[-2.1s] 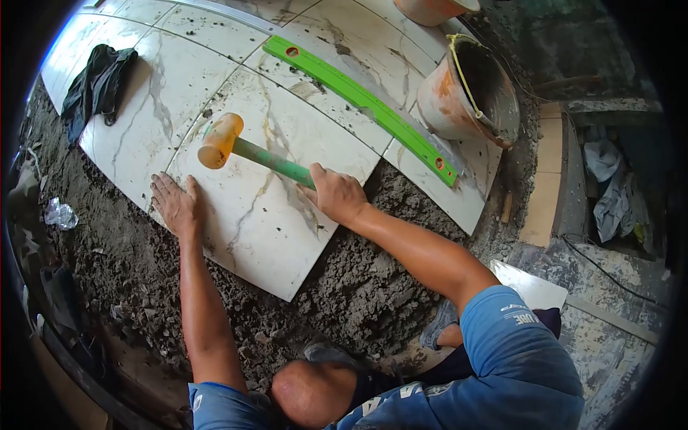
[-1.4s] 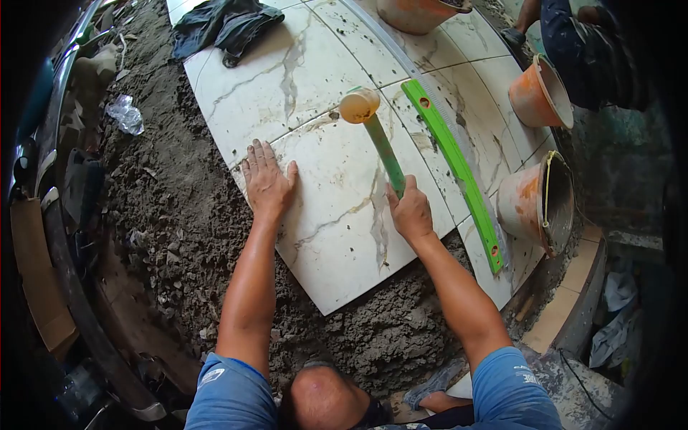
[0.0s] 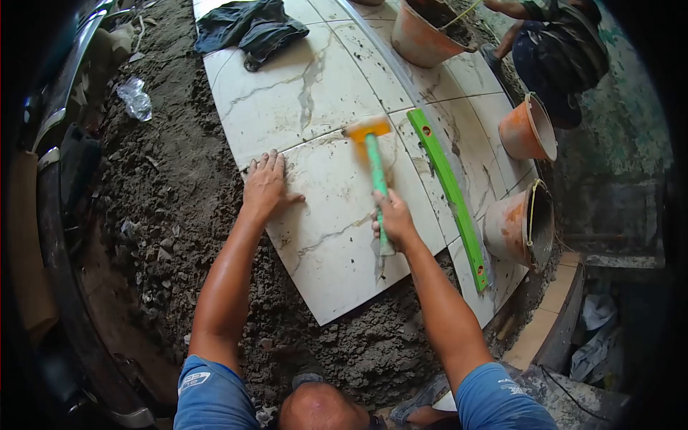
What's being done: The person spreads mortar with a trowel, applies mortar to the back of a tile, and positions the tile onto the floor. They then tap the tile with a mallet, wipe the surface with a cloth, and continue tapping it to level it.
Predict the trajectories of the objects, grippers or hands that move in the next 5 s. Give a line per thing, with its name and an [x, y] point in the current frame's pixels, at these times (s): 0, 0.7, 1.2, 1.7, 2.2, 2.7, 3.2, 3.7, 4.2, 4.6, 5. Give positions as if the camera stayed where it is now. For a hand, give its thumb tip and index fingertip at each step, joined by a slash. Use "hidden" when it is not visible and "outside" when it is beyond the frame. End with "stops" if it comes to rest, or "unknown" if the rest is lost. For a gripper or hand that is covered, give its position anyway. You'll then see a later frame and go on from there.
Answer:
rubber mallet with green handle: [375, 163] [415, 228] [405, 253] [385, 228] [382, 170] [431, 200] [343, 302] [324, 273] [421, 241] [410, 244] [416, 251]
left hand: [301, 199]/[278, 153] [287, 214]/[281, 155] [286, 212]/[281, 154] [287, 213]/[280, 154] [289, 216]/[279, 154] [289, 216]/[279, 156] [276, 230]/[274, 164] [275, 228]/[256, 168] [276, 230]/[248, 171] stops
right hand: [375, 193]/[375, 199] [438, 281]/[441, 267] [421, 305]/[432, 285] [402, 279]/[413, 261] [395, 226]/[407, 210] [417, 258]/[425, 245] [368, 332]/[376, 315] [354, 313]/[363, 297] [418, 285]/[427, 277] [421, 288]/[431, 277] [425, 292]/[436, 278]

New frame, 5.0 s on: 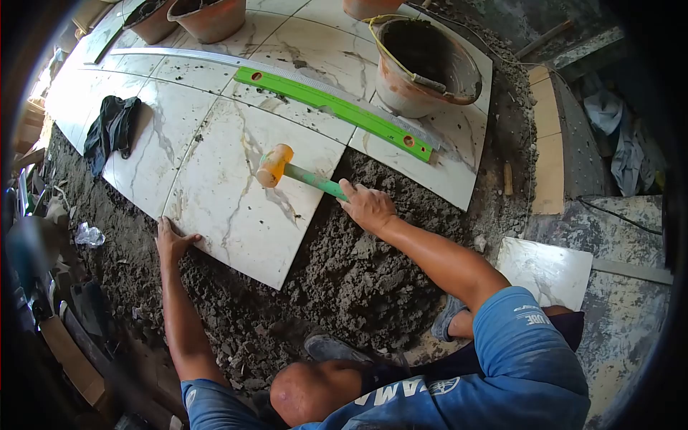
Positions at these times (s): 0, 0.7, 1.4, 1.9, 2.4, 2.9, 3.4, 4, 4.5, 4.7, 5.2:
rubber mallet with green handle: [300, 175] [299, 179] [223, 167] [312, 155] [453, 141] [278, 134] [205, 95] [225, 95] [289, 146] [318, 160] [351, 184]
left hand: [198, 240]/[162, 218] [184, 223]/[160, 224] [173, 208]/[156, 216] [232, 127]/[209, 110] [187, 303]/[181, 297] [191, 179]/[181, 174] [188, 157]/[183, 158] [189, 159]/[185, 159] [245, 127]/[224, 96] [269, 136]/[249, 99] unknown
right hand: [343, 203]/[344, 183] [334, 212]/[341, 194] [254, 198]/[265, 186] [339, 202]/[351, 196] [491, 206]/[491, 193] [319, 176]/[338, 162] [222, 121]/[239, 112] [230, 130]/[247, 122] [288, 195]/[307, 202] [316, 206]/[331, 211] [365, 229]/[379, 219]

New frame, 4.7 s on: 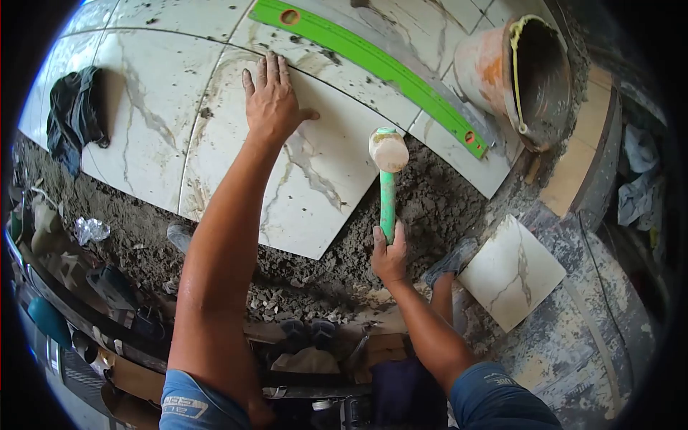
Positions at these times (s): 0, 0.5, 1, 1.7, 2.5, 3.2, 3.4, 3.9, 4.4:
rubber mallet with green handle: [387, 183] [413, 201] [388, 192] [293, 130] [298, 107] stops
dark blue-grey cloth: [77, 114] [77, 114] [77, 114] [77, 114] [77, 124] [205, 262] [188, 224] [211, 59] [170, 260]
right hand: [377, 227]/[387, 222] [413, 240]/[424, 226] [407, 227]/[415, 206] [331, 175]/[345, 151] [78, 128]/[72, 99] [234, 332]/[239, 237] [195, 229]/[173, 199] [186, 73]/[186, 41] [153, 245]/[142, 238]

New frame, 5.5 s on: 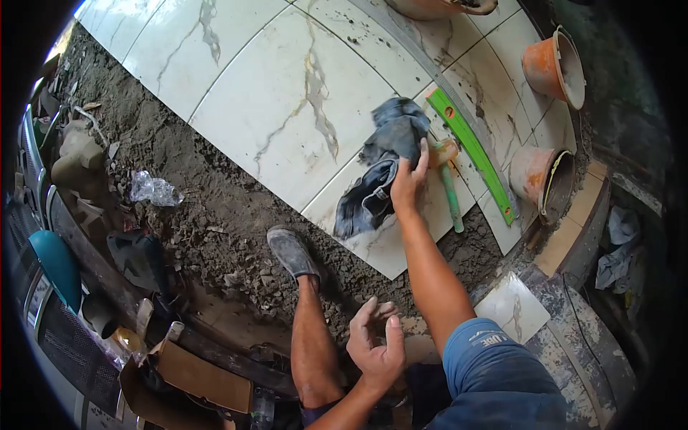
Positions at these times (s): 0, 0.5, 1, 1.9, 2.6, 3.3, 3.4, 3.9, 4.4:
rubber mallet with green handle: [447, 178] [447, 178] [447, 178] [447, 178] [451, 182] [456, 185] [449, 186] [449, 237] [444, 231]
dark blue-grey cloth: [385, 161] [268, 71] [368, 93] [380, 138] [445, 157] [503, 127] stops
left hand: [392, 319]/[372, 299] [296, 321]/[273, 292] [325, 323]/[298, 302] [396, 319]/[380, 305] [369, 193]/[358, 165] [379, 193]/[358, 153] stops
right hand: [401, 153]/[419, 141] [251, 64]/[263, 38] [366, 78]/[362, 56] [388, 155]/[383, 130] [480, 149]/[474, 136] [449, 205]/[469, 190] [445, 209]/[459, 195] [447, 251]/[454, 239] [455, 241]/[458, 231]

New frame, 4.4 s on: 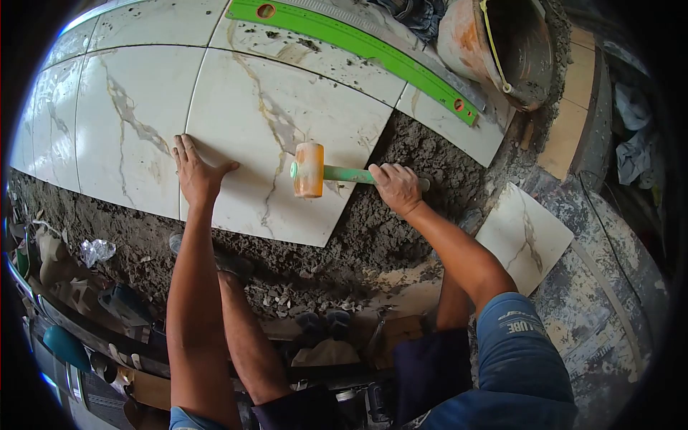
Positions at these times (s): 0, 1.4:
rubber mallet with green handle: [339, 173] [214, 130]
left hand: [232, 164]/[183, 134] [203, 226]/[174, 216]
right hand: [379, 175]/[371, 162] [217, 178]/[225, 156]

